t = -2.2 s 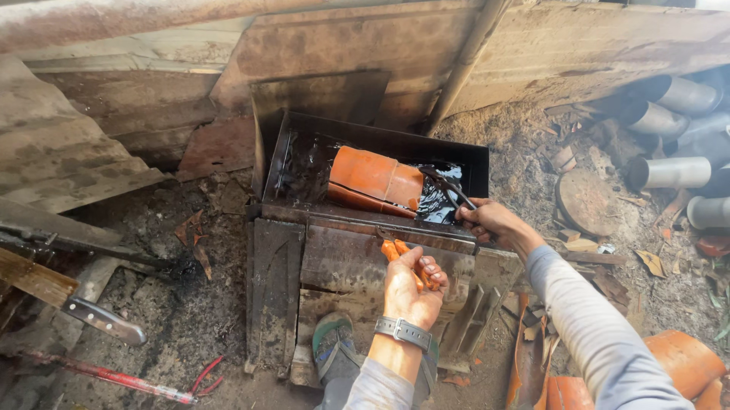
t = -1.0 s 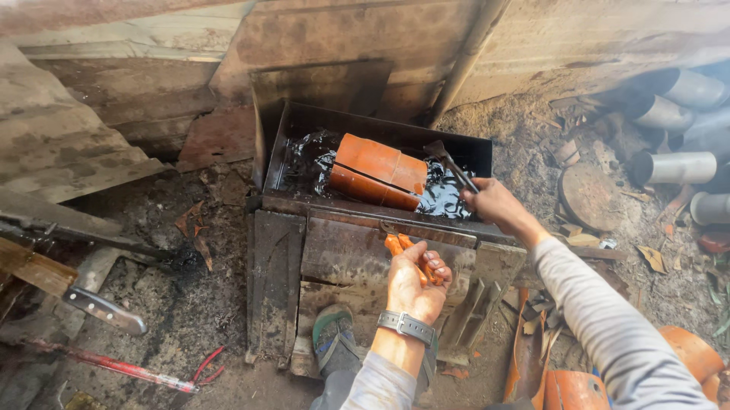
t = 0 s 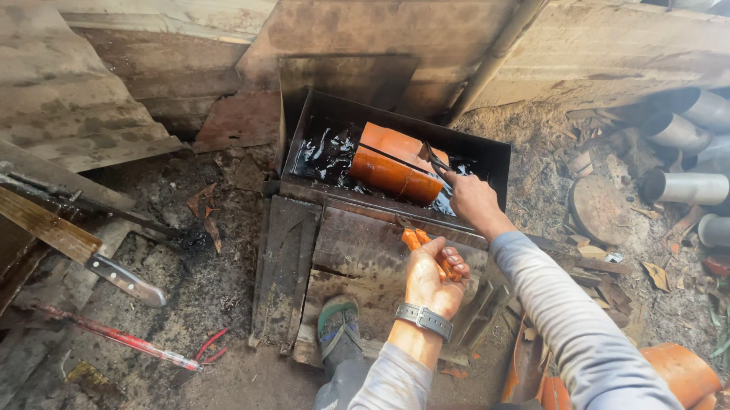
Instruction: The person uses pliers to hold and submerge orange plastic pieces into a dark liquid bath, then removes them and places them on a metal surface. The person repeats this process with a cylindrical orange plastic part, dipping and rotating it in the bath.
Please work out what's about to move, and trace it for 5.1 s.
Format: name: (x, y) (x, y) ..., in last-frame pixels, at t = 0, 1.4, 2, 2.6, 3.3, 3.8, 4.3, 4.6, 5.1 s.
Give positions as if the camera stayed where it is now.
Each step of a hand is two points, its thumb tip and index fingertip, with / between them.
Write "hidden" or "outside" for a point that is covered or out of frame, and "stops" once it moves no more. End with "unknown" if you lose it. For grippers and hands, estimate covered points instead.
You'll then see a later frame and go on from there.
black metal tongs: (438, 165) (475, 196) (466, 189) (477, 189) (466, 187) (460, 181) (474, 185) (467, 175) (452, 173)
right hand: (458, 191)/(444, 172) (486, 206)/(483, 208) (480, 205)/(478, 202) (489, 204)/(485, 204) (476, 188)/(472, 186) (473, 206)/(466, 198) (508, 215)/(499, 205) (490, 203)/(484, 199) (476, 199)/(469, 194)

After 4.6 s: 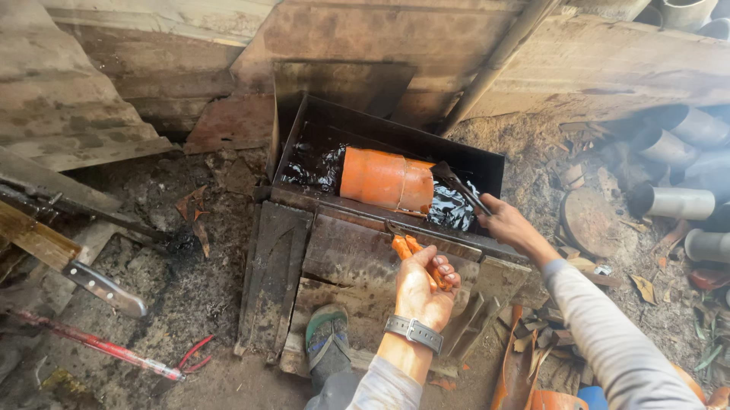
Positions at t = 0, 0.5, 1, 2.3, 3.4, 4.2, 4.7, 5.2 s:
orange plastic pipe section: (387, 181) (385, 174) (393, 177) (409, 181) (396, 186) (362, 170) stops
black metal tongs: (462, 189) (447, 186) (461, 182) (488, 218) (440, 198) (402, 199) (446, 211) (450, 210)
left hand: (432, 248)/(430, 255) (429, 246)/(427, 255) (433, 247)/(433, 257) (432, 247)/(431, 256) (436, 248)/(435, 255) (432, 248)/(432, 255) (419, 242)/(423, 252) (418, 243)/(420, 257)
right hand: (484, 218)/(478, 214) (470, 213)/(464, 208) (471, 196)/(468, 196) (506, 242)/(497, 231) (468, 226)/(462, 216) (427, 235)/(422, 214) (447, 243)/(444, 240) (446, 240)/(441, 236)

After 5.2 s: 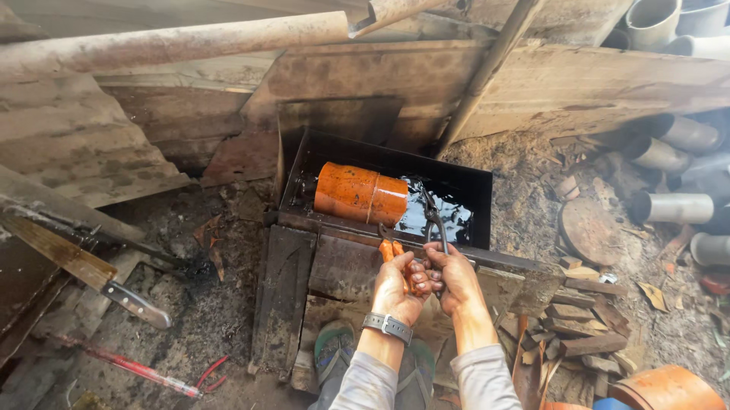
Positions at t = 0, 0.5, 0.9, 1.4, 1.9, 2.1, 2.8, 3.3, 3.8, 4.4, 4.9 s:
black metal tongs: (435, 222) (439, 224) (435, 220) (430, 218) (423, 218) (421, 217) (420, 221) (418, 217) stops
right hand: (433, 250)/(428, 247) (434, 252)/(435, 252) (433, 247)/(433, 244) (429, 246)/(429, 242) (422, 247)/(424, 244) (419, 247)/(420, 245) (418, 249)/(419, 247) (419, 250)/(419, 247) (418, 247)/(417, 244) (423, 238)/(422, 248) (423, 238)/(418, 251)

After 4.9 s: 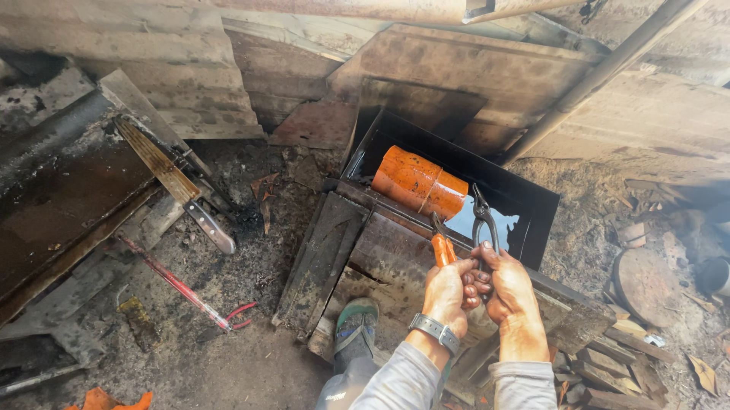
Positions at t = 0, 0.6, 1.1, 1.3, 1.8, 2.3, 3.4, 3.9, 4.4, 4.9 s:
orange-handled pliers: (443, 246) (444, 245) (439, 243) (440, 243) (441, 248) (445, 249) (421, 243) (423, 240) (423, 240) (416, 238)
black metal tongs: (484, 218) (485, 218) (482, 216) (484, 219) (488, 224) (489, 226) (459, 193) (466, 176) (459, 194) (440, 183)
left hand: (469, 261)/(471, 264) (471, 260)/(471, 265) (467, 257)/(469, 265) (465, 257)/(466, 266) (461, 261)/(463, 269) (463, 262)/(463, 271) (441, 250)/(438, 260) (444, 246)/(440, 256) (444, 247)/(441, 255) (437, 244)/(434, 252)
right hand: (487, 243)/(478, 254) (481, 248)/(479, 251) (477, 247)/(476, 247) (472, 247)/(474, 250) (474, 249)/(477, 254) (475, 251)/(477, 256) (466, 215)/(459, 199) (467, 191)/(465, 183) (469, 222)/(462, 198) (456, 206)/(439, 185)

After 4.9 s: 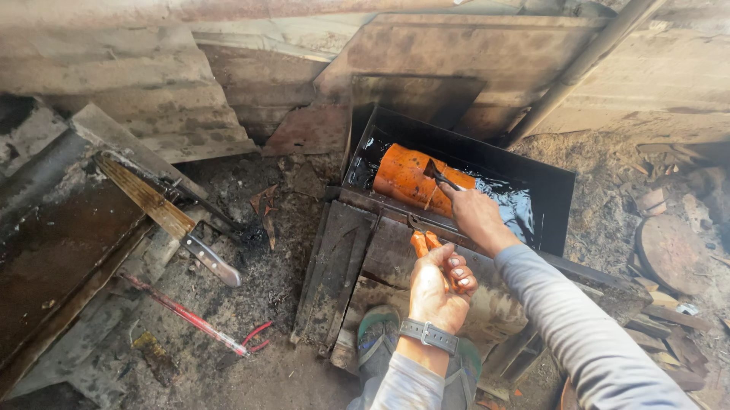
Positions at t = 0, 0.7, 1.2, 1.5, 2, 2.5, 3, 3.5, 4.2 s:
orange plastic pipe section: (422, 182) (418, 179) (416, 180) (417, 182) (442, 184) (466, 190) (462, 190) (456, 200) (456, 192)
orange-handled pliers: (424, 241) (424, 240) (430, 239) (422, 239) (407, 238) (408, 241) (416, 242) (421, 243) (427, 243)
black metal tongs: (441, 178) (449, 162) (455, 176) (433, 161) (397, 177) (428, 193) (504, 188) (495, 211) (497, 191)
left hand: (448, 245)/(446, 254) (448, 243)/(445, 253) (454, 243)/(452, 253) (447, 242)/(444, 251) (430, 241)/(430, 249) (431, 242)/(430, 250) (437, 245)/(437, 254) (443, 244)/(442, 254) (447, 247)/(446, 255)
right hand: (461, 201)/(441, 180) (455, 183)/(443, 165) (467, 202)/(452, 179) (460, 188)/(436, 162) (405, 192)/(406, 185) (445, 213)/(432, 197) (527, 230)/(511, 191) (526, 243)/(505, 212) (513, 220)/(496, 191)

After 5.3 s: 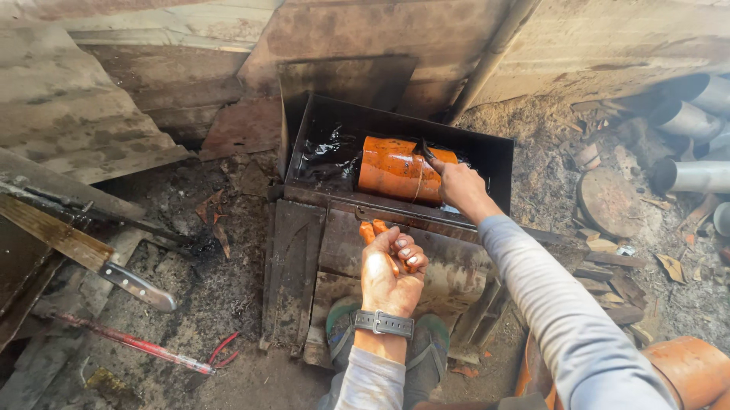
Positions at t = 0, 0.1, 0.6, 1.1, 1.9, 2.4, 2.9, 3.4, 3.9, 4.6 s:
orange plastic pipe section: (406, 171) (407, 171) (409, 175) (410, 166) (403, 175) (405, 180) (406, 163) (404, 156) (403, 167) (399, 170)
black metal tongs: (429, 155) (428, 154) (438, 178) (430, 160) (429, 157) (439, 179) (411, 185) (404, 169) (432, 166) (445, 181)
right hand: (451, 182)/(431, 158) (448, 179)/(428, 154) (470, 207)/(444, 181) (450, 186)/(431, 164) (450, 185)/(430, 163) (474, 215)/(449, 184) (434, 212)/(415, 190) (430, 190)/(407, 171) (461, 202)/(440, 171) (469, 213)/(451, 185)

